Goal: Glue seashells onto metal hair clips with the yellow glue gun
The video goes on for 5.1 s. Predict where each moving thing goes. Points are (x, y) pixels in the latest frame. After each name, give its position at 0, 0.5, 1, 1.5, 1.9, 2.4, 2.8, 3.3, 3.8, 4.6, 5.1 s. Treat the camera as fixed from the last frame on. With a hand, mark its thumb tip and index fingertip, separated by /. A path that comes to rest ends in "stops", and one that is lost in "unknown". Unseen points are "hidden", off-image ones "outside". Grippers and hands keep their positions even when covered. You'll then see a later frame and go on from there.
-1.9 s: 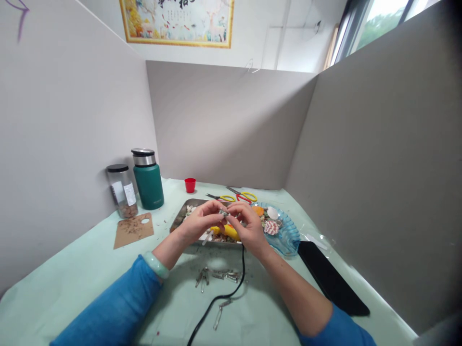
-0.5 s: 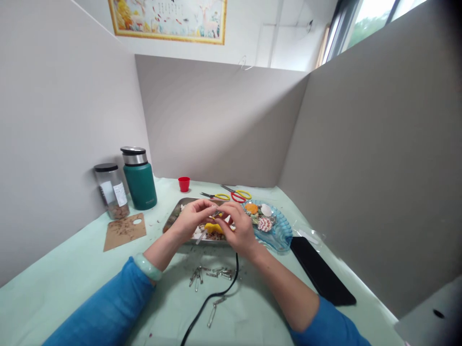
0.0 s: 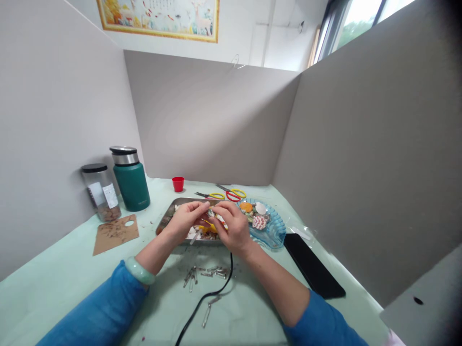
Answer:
small shell-decorated hair clip: (212, 211) (223, 202) (254, 207) (255, 205) (243, 203) (252, 214) (252, 215) hidden hidden hidden hidden
yellow glue gun: (209, 227) (209, 227) (209, 227) (209, 227) (209, 227) (209, 227) (209, 227) (209, 227) (205, 229) (230, 201) (233, 201)
left hand: (210, 205)/(208, 213) (210, 204)/(212, 211) (209, 204)/(210, 211) (207, 204)/(209, 211) (204, 201)/(205, 208) (204, 201)/(204, 208) (204, 201)/(203, 209) (193, 195)/(187, 207) (177, 190)/(171, 199) (197, 219)/(198, 218) (206, 221)/(210, 222)
right hand: (215, 219)/(210, 210) (228, 204)/(226, 203) (256, 209)/(256, 209) (256, 202)/(257, 207) (246, 202)/(245, 207) (255, 213)/(253, 213) (256, 212)/(253, 211) (233, 210)/(233, 214) (219, 233)/(217, 224) (232, 203)/(229, 202) (230, 205)/(228, 204)

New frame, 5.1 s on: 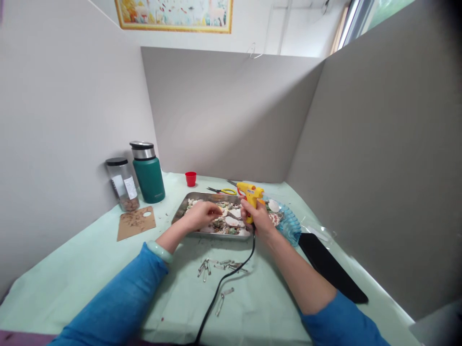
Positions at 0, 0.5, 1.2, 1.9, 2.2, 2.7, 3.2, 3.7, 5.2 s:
yellow glue gun: (250, 193) (249, 193) (248, 195) (257, 195) (258, 194) (258, 195) (257, 194) (257, 196) (263, 181)
white seashell: hidden hidden hidden hidden hidden (224, 204) (218, 203) (212, 209) hidden
left hand: (218, 215)/(222, 216) (216, 227)/(219, 229) (226, 215)/(226, 215) (229, 224)/(232, 223) (228, 221)/(230, 222) (228, 209)/(228, 212) (219, 195)/(223, 201) (218, 201)/(225, 201) (201, 271)/(203, 263)
right hand: (243, 200)/(241, 199) (241, 201)/(240, 199) (234, 208)/(237, 201) (242, 202)/(247, 198) (242, 202)/(247, 198) (242, 202)/(247, 198) (243, 202)/(247, 198) (245, 197)/(248, 197) (252, 189)/(253, 182)

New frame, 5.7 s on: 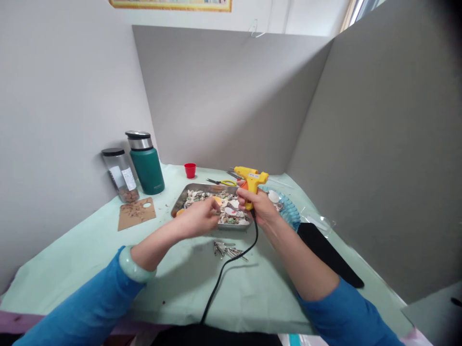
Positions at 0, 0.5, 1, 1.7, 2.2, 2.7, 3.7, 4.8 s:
yellow glue gun: (251, 180) (252, 186) (251, 187) (246, 187) (246, 188) (247, 188) stops
metal hair clip: (214, 237) (222, 222) (228, 208) hidden hidden (228, 197) stops
left hand: (216, 219)/(219, 214) (232, 197)/(232, 196) (229, 200)/(229, 196) (231, 197)/(227, 199) (229, 196)/(227, 198) (232, 198)/(228, 198) (229, 199)/(229, 196) (228, 198)/(231, 196)
right hand: (239, 191)/(240, 184) (239, 192)/(241, 188) (235, 195)/(240, 190) (230, 197)/(236, 190) (231, 197)/(236, 191) stops

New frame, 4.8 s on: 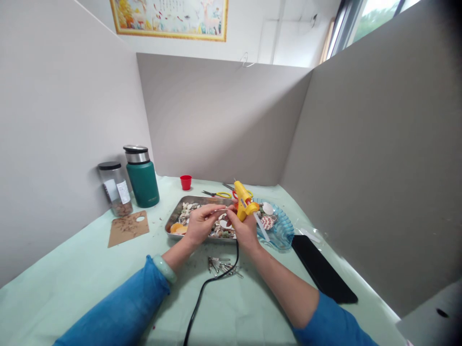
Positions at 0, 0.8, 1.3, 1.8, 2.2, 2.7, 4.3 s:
yellow glue gun: (245, 201) (244, 201) (243, 202) (242, 202) (242, 203) (244, 202) (228, 208)
white seashell: (223, 210) (222, 210) (220, 213) (219, 212) (218, 210) (220, 208) (199, 198)
metal hair clip: (226, 208) (225, 207) hidden hidden hidden (224, 206) (203, 195)
left hand: (223, 212)/(226, 209) (225, 212)/(227, 210) (226, 211)/(226, 213) (224, 210)/(220, 211) (224, 210)/(221, 213) (223, 210)/(222, 209) (203, 195)/(202, 195)
right hand: (229, 210)/(232, 202) (228, 210)/(231, 202) (229, 209)/(231, 205) (227, 210)/(230, 206) (227, 210)/(230, 207) (228, 211)/(229, 212) (222, 216)/(220, 220)

